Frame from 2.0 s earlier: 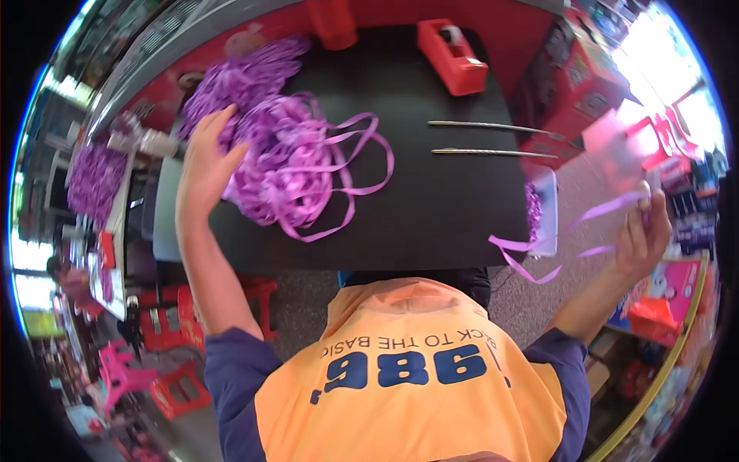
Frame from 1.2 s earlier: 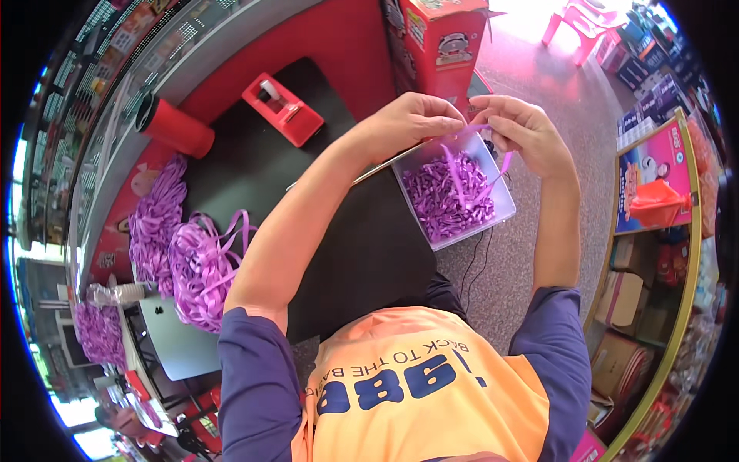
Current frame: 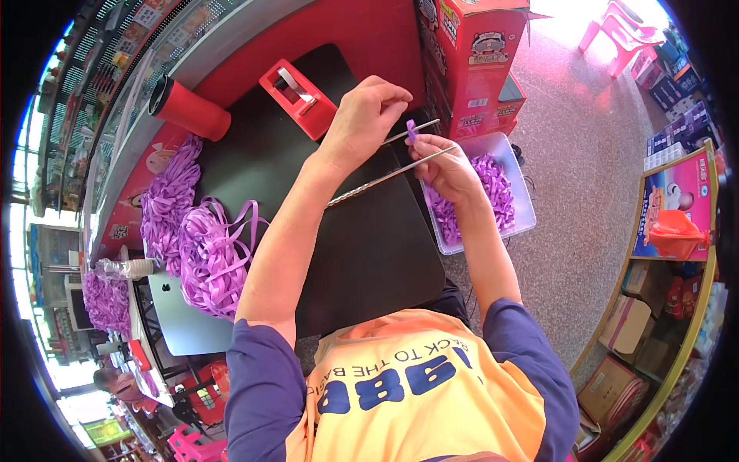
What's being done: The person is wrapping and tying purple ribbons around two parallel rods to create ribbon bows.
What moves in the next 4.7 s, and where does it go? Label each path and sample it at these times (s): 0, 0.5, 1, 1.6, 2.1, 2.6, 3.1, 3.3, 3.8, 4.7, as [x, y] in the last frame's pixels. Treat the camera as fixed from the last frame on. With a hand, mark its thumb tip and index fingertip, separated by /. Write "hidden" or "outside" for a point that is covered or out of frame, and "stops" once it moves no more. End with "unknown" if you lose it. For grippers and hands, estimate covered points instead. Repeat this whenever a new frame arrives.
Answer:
purple ribbon strip: [412, 133] [411, 140] [414, 160] [418, 154] [411, 161] [427, 167] [440, 169] [465, 205] [482, 225] [438, 137]
left hand: [401, 106]/[406, 96] [406, 128]/[405, 124] stops
right hand: [420, 141]/[409, 141] [417, 143]/[411, 145] [412, 135]/[409, 125] [432, 169]/[432, 163] [427, 178]/[427, 179] [440, 200]/[439, 196] [463, 249]/[462, 241] [497, 283]/[499, 274] [539, 377]/[517, 329] [412, 88]/[394, 79]

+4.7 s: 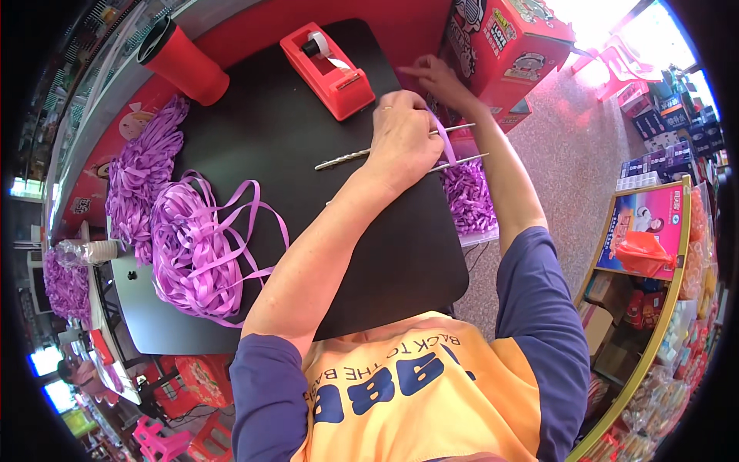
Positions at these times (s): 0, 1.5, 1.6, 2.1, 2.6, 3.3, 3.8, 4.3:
purple ribbon strip: [443, 139] [445, 113] [439, 115] [442, 132] [440, 125] [441, 128] [443, 124] [446, 123]
right hand: [419, 83]/[402, 71] [465, 85]/[435, 64] [453, 89]/[424, 69] [457, 122]/[437, 105] [452, 101]/[434, 86] [446, 99]/[433, 91] [454, 82]/[445, 78] [470, 83]/[458, 90]

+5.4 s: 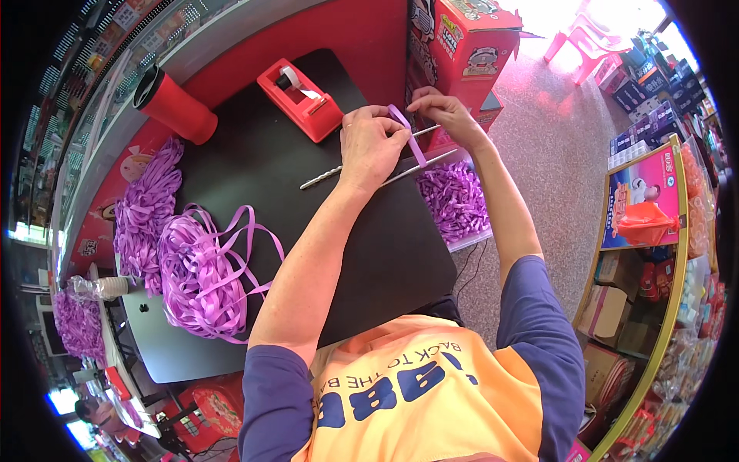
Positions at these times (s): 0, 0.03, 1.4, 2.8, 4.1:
purple ribbon strip: [411, 137] [412, 137] [420, 152] stops
left hand: [407, 135]/[401, 133] [407, 135]/[401, 133] [399, 124]/[396, 121] [401, 157]/[456, 153] [434, 163]/[457, 149]
right hand: [422, 109]/[411, 110] [420, 112]/[409, 113] [442, 180]/[433, 168] [442, 159]/[428, 166] [320, 68]/[331, 78]

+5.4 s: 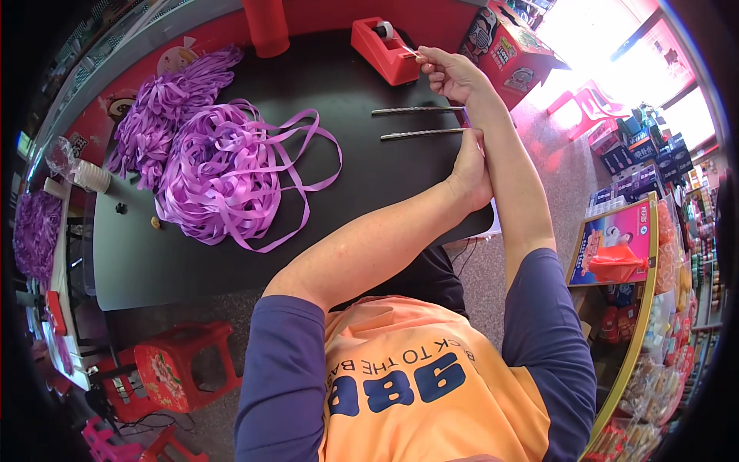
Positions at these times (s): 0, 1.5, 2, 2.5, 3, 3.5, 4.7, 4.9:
piece of clear tape: [410, 52] [503, 140] [502, 148] [470, 111] [468, 111] hidden hidden hidden
left hand: [485, 129]/[509, 132] [506, 150]/[484, 127] [504, 151]/[463, 131] [507, 153]/[479, 125] [507, 151]/[482, 123] [506, 153]/[480, 122] [504, 162]/[473, 127] [503, 162]/[475, 128]
right hand: [420, 52]/[420, 60] [512, 126]/[507, 140] [513, 150]/[510, 147] [474, 111]/[472, 115] [469, 112]/[472, 117] [467, 120]/[473, 117] [489, 147]/[471, 126] [481, 129]/[464, 119]

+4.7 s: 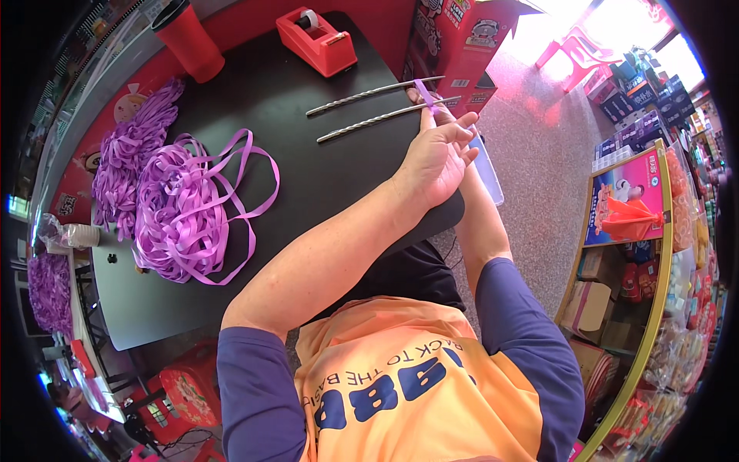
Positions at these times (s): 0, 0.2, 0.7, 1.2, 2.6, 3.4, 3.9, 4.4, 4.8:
right hand: [458, 119]/[433, 99] [447, 100]/[426, 92] [427, 90]/[426, 92] [428, 93]/[428, 99] [441, 90]/[431, 102] [432, 99]/[423, 105] [416, 102]/[411, 115] [426, 102]/[440, 96] [434, 94]/[439, 96]

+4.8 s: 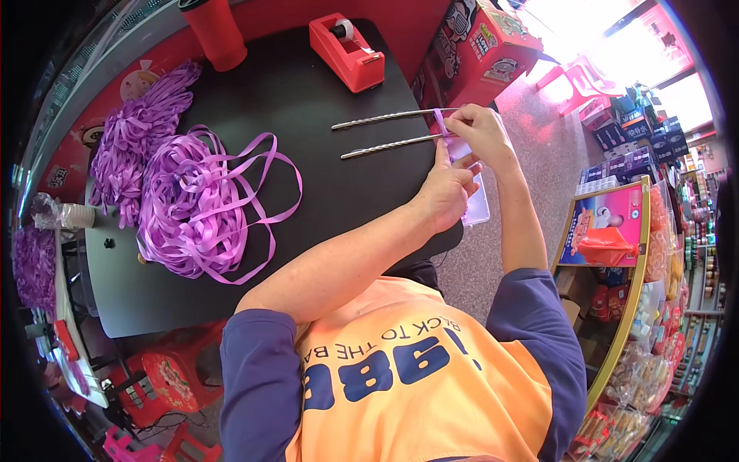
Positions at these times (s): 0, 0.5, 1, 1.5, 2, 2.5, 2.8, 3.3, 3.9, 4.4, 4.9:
purple ribbon strip: hidden hidden hidden hidden hidden hidden [180, 158] [152, 165] [249, 81] [408, 86] [454, 135]
left hand: [474, 181]/[443, 133] [472, 187]/[442, 136] [487, 197]/[486, 164] [429, 165]/[409, 113] [443, 164]/[418, 115] [464, 225]/[458, 221] [450, 283]/[450, 274] [330, 317]/[328, 312] [233, 327]/[239, 324] [303, 236]/[288, 207] [333, 187]/[330, 157]
right hand: [448, 122]/[451, 123] [443, 125]/[448, 124] [451, 94]/[445, 95] [434, 115]/[434, 118] [483, 130]/[482, 136] [509, 18]/[500, 3] [184, 150]/[188, 142] [151, 157]/[154, 151] outside [583, 54]/[571, 36] [578, 111]/[571, 95]

